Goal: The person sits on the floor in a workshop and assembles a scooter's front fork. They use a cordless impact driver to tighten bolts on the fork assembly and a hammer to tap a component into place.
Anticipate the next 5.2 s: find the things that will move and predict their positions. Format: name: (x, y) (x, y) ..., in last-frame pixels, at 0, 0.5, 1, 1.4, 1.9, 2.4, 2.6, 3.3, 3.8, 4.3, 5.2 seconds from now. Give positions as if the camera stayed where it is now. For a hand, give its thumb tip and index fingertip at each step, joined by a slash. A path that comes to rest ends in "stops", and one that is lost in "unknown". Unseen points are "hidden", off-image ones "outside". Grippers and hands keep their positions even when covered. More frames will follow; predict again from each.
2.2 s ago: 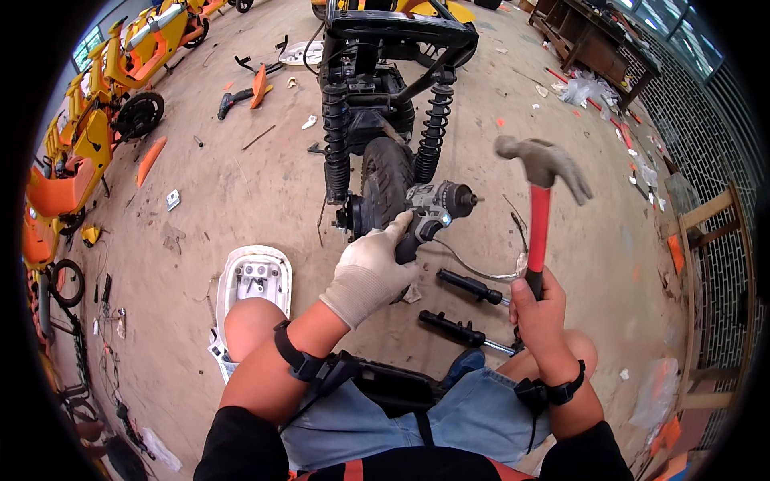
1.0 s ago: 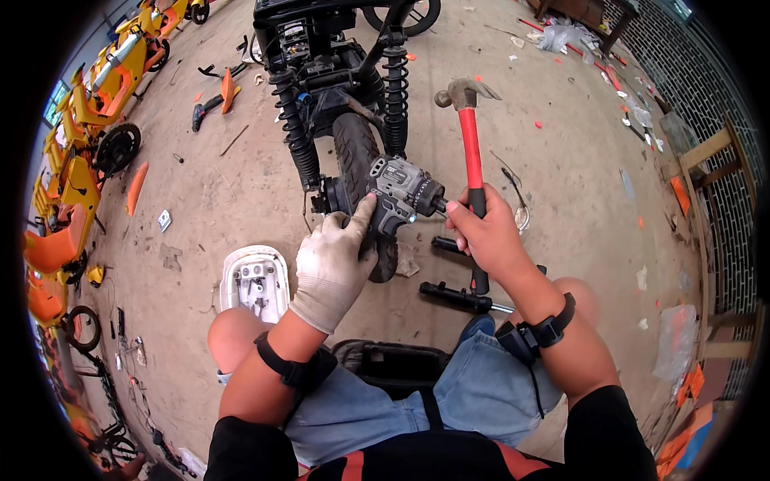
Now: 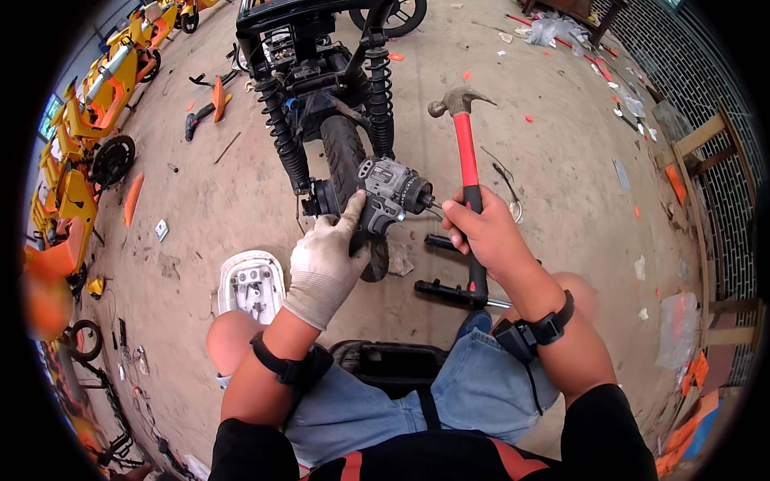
grey cordless impact driver: (386, 198) (397, 205) (364, 212) (354, 226) (368, 233) (521, 272) (530, 246) (577, 300) (688, 311) (550, 349) (531, 339)
red-handled claw hammer: (469, 172) (486, 183) (451, 280) (400, 321) (382, 328) (382, 328) (382, 328) (382, 328) (382, 328) hidden hidden
left hand: (363, 249)/(359, 192) (375, 256)/(371, 202) (364, 234)/(367, 218) (357, 234)/(368, 237) (365, 230)/(383, 242) (474, 315)/(471, 313) (419, 276)/(412, 266) (377, 224)/(362, 187) (374, 226)/(365, 194) (379, 222)/(370, 188) (481, 262)/(475, 252)
right hand: (446, 202)/(453, 207) (467, 211)/(470, 217) (454, 298)/(460, 307) (413, 339)/(415, 339) (388, 329)/(387, 325) (525, 276)/(481, 216) (517, 241)/(507, 231) (567, 305)/(564, 300) (680, 305)/(677, 296) (542, 345)/(540, 344) (521, 335)/(521, 331)

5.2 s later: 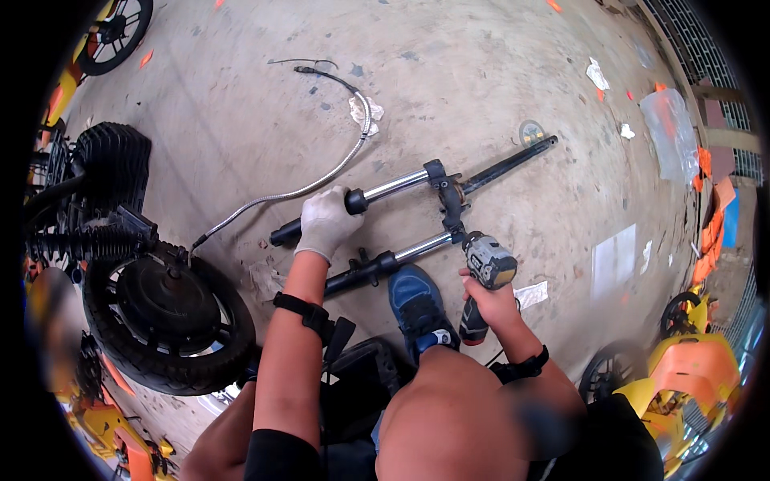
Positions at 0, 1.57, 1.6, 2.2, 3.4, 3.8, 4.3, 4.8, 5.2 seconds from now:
grey cordless impact driver: (486, 274) (490, 266) (488, 268) (486, 269) (495, 258) (487, 261) (472, 230) (479, 225) (475, 223)
left hand: (359, 211)/(346, 199) (348, 213)/(348, 195) stops
right hand: (467, 278)/(467, 267) (466, 271)/(468, 266) (464, 274)/(467, 266) (464, 273)/(469, 265) (474, 267)/(474, 254) (468, 272)/(465, 253) (455, 240)/(454, 230) (459, 235)/(457, 221) (453, 229)/(455, 223)

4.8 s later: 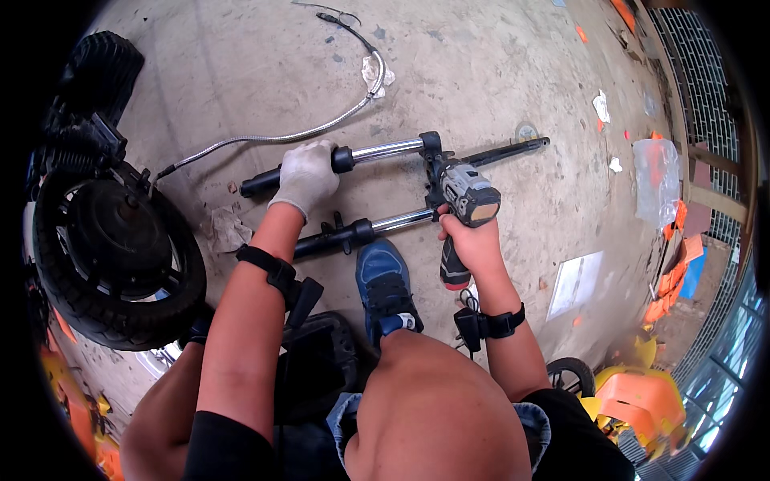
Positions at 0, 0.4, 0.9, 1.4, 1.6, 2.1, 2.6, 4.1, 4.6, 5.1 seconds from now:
grey cordless impact driver: (466, 210) (462, 208) (459, 208) (472, 204) (464, 209) (463, 203) (472, 204) (507, 224) (475, 208) (470, 202)
left hand: (327, 168)/(332, 152) (327, 168)/(331, 152) (327, 167)/(332, 153) (327, 167)/(333, 154) (330, 168)/(331, 151) (326, 166)/(331, 153) (334, 169)/(336, 155) (470, 168)/(458, 153) (372, 113)/(367, 116) (380, 137)/(373, 149)
right hand: (444, 216)/(444, 202) (439, 209)/(441, 204) (435, 209)/(438, 207) (448, 207)/(447, 199) (442, 212)/(448, 206) (443, 210)/(447, 207) (448, 211)/(453, 208) (478, 228)/(487, 208) (452, 221)/(454, 198) (444, 205)/(449, 202)

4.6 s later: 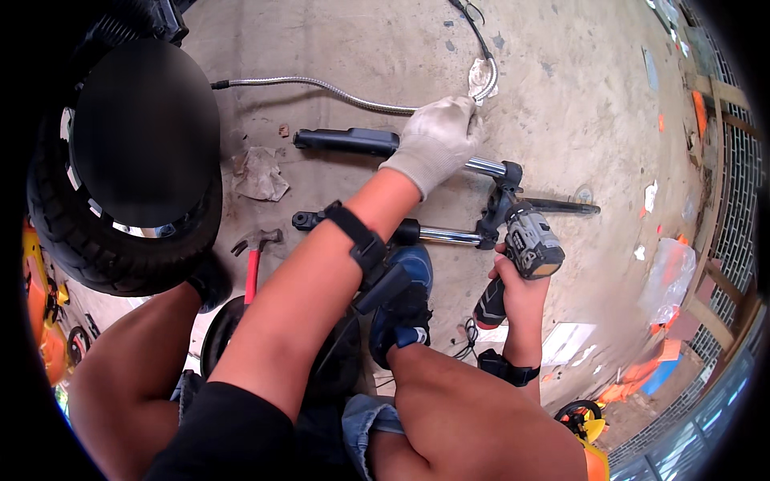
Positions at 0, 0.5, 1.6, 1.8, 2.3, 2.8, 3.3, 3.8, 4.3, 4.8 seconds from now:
grey cordless impact driver: (526, 254) (526, 248) (525, 247) (528, 248) (530, 250) (533, 251) (536, 258) (521, 295) (507, 291) (507, 288)
left hand: (470, 119)/(460, 118) (461, 143)/(445, 151) (457, 147)/(446, 153) (462, 144)/(447, 149) (477, 144)/(474, 136) (498, 189)/(512, 182) (502, 193)/(509, 185) (463, 93)/(465, 107) (457, 136)/(447, 140) (452, 138)/(443, 140)
right hand: (500, 258)/(509, 236) (501, 241)/(505, 238) (498, 248)/(505, 237) (500, 249)/(507, 238) (502, 252)/(510, 241) (505, 253)/(513, 240) (507, 261)/(518, 242) (494, 299)/(504, 281) (483, 295)/(492, 280) (486, 285)/(488, 280)

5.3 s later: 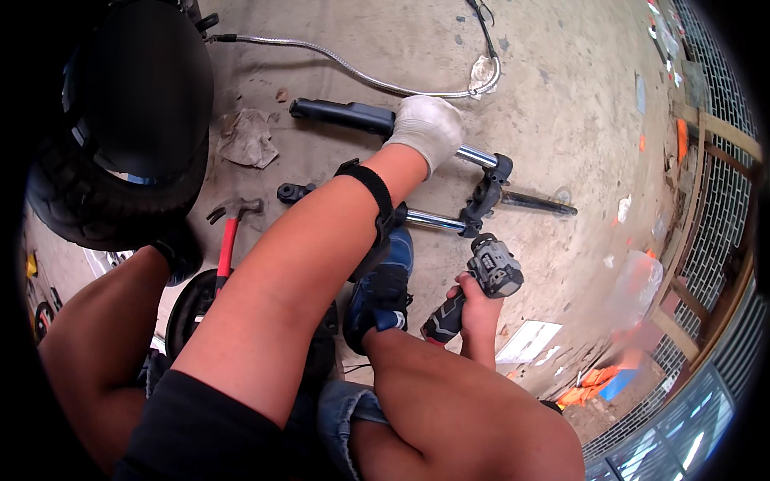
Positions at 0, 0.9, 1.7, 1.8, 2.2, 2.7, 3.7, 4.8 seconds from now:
grey cordless impact driver: (487, 278) (490, 278) (492, 277) (493, 277) (496, 276) (495, 276) (496, 276) outside

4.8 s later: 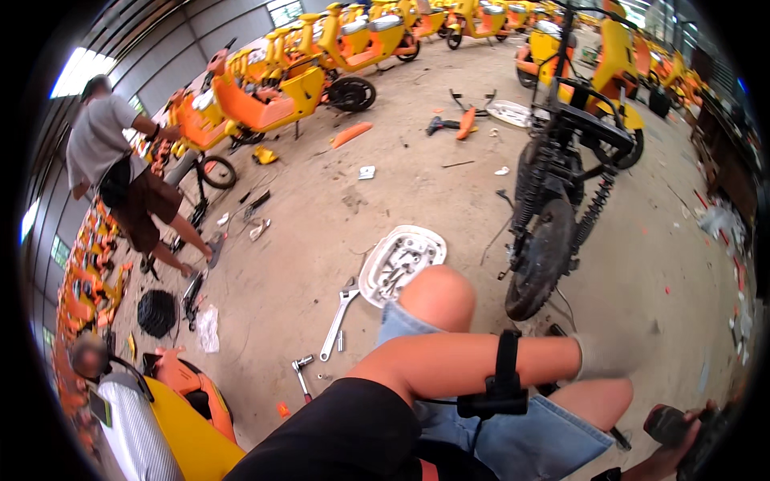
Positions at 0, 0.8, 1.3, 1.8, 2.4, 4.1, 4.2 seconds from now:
grey cordless impact driver: (695, 440) (628, 314) (587, 288) (563, 280) (575, 293) stops
left hand: (633, 358)/(647, 345) (370, 307)/(373, 303) (417, 293)/(419, 286) (410, 292)/(408, 288) (394, 301)/(388, 300) (410, 260)/(409, 259) (411, 260)/(410, 259)
right hand: (697, 422)/(715, 402) (621, 307)/(622, 298) (574, 294)/(574, 298) (549, 290)/(553, 282) (559, 303)/(567, 295) stops

